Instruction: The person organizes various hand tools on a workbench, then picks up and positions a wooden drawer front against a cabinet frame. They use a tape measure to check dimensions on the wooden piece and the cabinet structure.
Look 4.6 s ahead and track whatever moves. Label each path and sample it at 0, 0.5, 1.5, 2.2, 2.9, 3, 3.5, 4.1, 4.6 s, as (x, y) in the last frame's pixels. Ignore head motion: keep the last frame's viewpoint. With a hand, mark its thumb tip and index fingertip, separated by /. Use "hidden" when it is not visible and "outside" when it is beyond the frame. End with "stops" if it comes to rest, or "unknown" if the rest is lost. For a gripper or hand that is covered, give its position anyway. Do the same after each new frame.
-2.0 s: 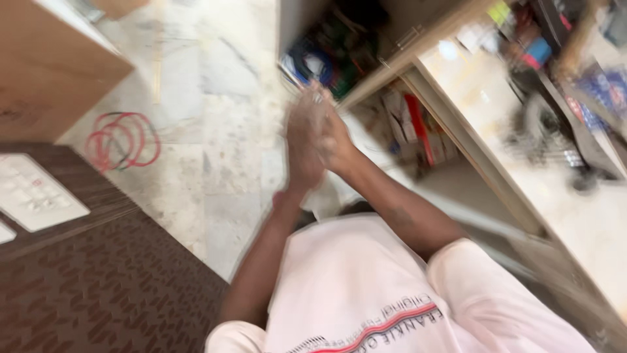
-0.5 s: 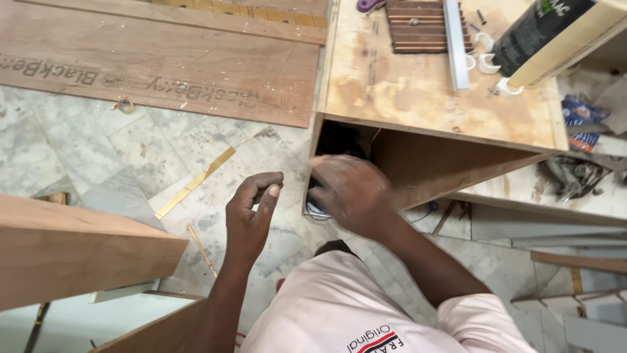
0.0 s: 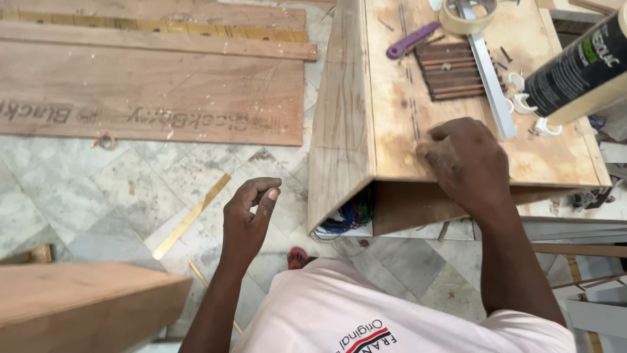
red-handled pincers: hidden hidden outside (467, 111) (464, 104) stops
small silver wrench: hidden hidden hidden hidden hidden outside (412, 25) (421, 47) (422, 51)
dark drill bits: hidden (424, 41) (424, 41) (424, 41) (424, 41) (424, 41) (424, 41) (411, 58) (403, 22)
purple utility knife: (411, 40) (411, 40) (411, 40) (411, 40) (411, 40) (411, 40) (427, 19) hidden hidden
left hand: (275, 192)/(277, 183) (312, 99)/(316, 81) outside outside unknown
right hand: (419, 152)/(434, 128) (407, 141)/(418, 137) (398, 54)/(411, 57) (462, 100)/(467, 94) (443, 89)/(456, 90) (444, 89)/(456, 90) (445, 93)/(455, 92) (444, 92)/(455, 94) (447, 92)/(454, 88)

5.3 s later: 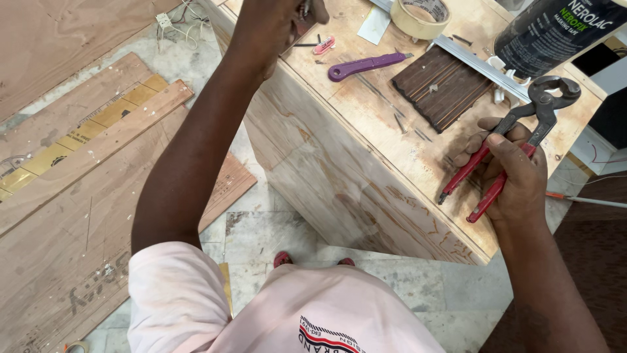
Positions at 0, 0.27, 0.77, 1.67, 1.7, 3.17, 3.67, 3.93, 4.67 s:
red-handled pincers: (511, 142) (512, 144) (513, 142) outside outside (484, 212) (448, 183) (445, 166) (400, 135)
small silver wrench: (304, 10) (287, 40) (279, 2) outside outside (454, 180) (426, 150) (427, 144) (429, 129)
dark drill bits: (315, 35) (295, 18) hidden hidden hidden (445, 177) (446, 158) (446, 149) (447, 124)
left hand: outside/(313, 21) outside/(299, 5) outside/(299, 12) outside/(623, 350) outside/(625, 343) (434, 187)/(434, 188) (408, 147)/(409, 149) (406, 129)/(404, 129) (426, 169)/(418, 166)
right hand: (495, 139)/(484, 124) (495, 140)/(483, 125) (492, 139)/(483, 124) outside/(620, 161) outside (479, 215)/(472, 213) (446, 189)/(440, 184) (444, 173)/(439, 166) (401, 143)/(400, 136)

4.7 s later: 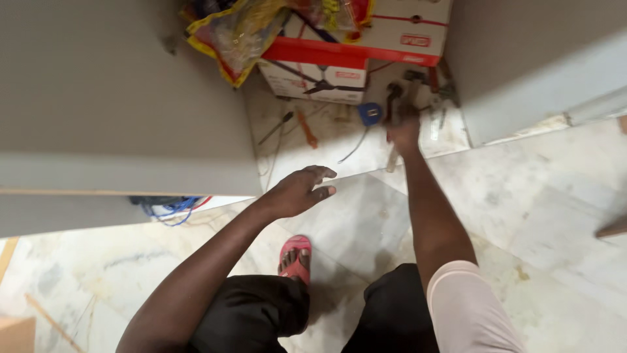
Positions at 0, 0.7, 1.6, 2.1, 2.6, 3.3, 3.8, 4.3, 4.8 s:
red-handled pincers: (393, 106) (391, 92) (402, 84) stops
wooden-handled hammer: (409, 103) (407, 96) (426, 83) (426, 83) hidden hidden hidden hidden hidden
left hand: (333, 191)/(332, 176) (345, 211)/(344, 200) (323, 207)/(326, 202) (349, 158)/(349, 153) outside unknown
right hand: (384, 123)/(395, 109) (388, 151)/(387, 144) (407, 105)/(408, 104) (365, 143)/(368, 140) (535, 266)/(495, 214) unknown

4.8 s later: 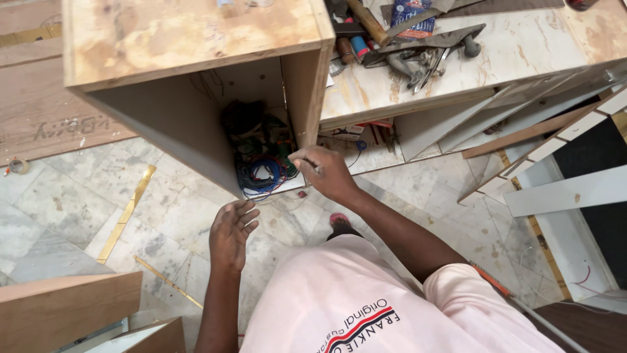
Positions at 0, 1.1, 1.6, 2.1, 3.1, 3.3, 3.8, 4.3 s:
long pliers with red grip: hidden (382, 12) (366, 22) outside (366, 182) (362, 168) (378, 143) hidden
left hand: (230, 206)/(242, 203) (357, 127)/(346, 104) (353, 128)/(342, 113) (363, 118)/(347, 114) (366, 197)/(363, 199) (365, 181)/(356, 178) (364, 191)/(357, 186) (391, 183)/(394, 178)
right hand: (296, 163)/(293, 157) (366, 115)/(363, 91) (368, 36)/(374, 35) (466, 1)/(471, 13) (363, 222)/(365, 219) (357, 220)/(356, 220) (369, 208)/(369, 206) (401, 154)/(401, 147)

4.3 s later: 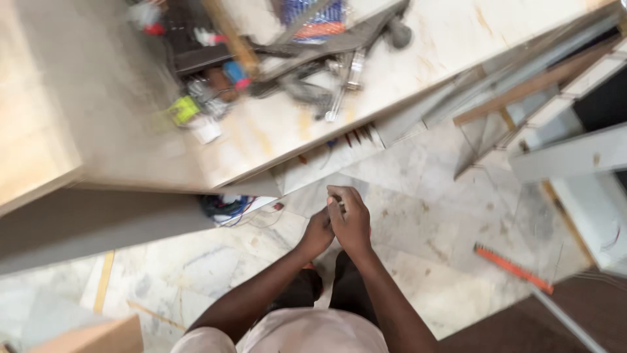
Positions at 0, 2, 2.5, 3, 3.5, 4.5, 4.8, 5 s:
left hand: (338, 218)/(342, 208) outside outside outside outside outside outside outside

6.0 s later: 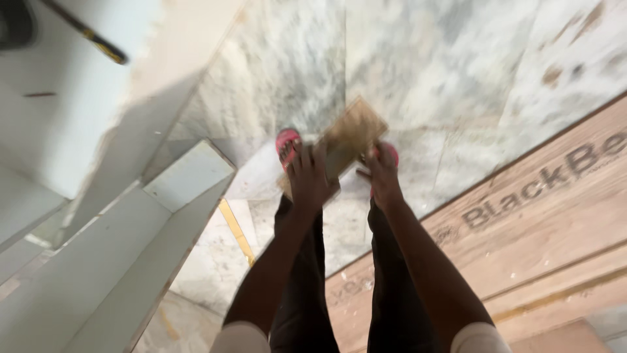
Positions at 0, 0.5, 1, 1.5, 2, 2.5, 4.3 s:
sharpening stone on wooden base: (338, 145) outside outside outside outside outside hidden
left hand: (332, 177)/(317, 139) outside outside outside outside outside outside
right hand: (368, 153)/(371, 143) outside/(326, 331) outside outside outside outside unknown

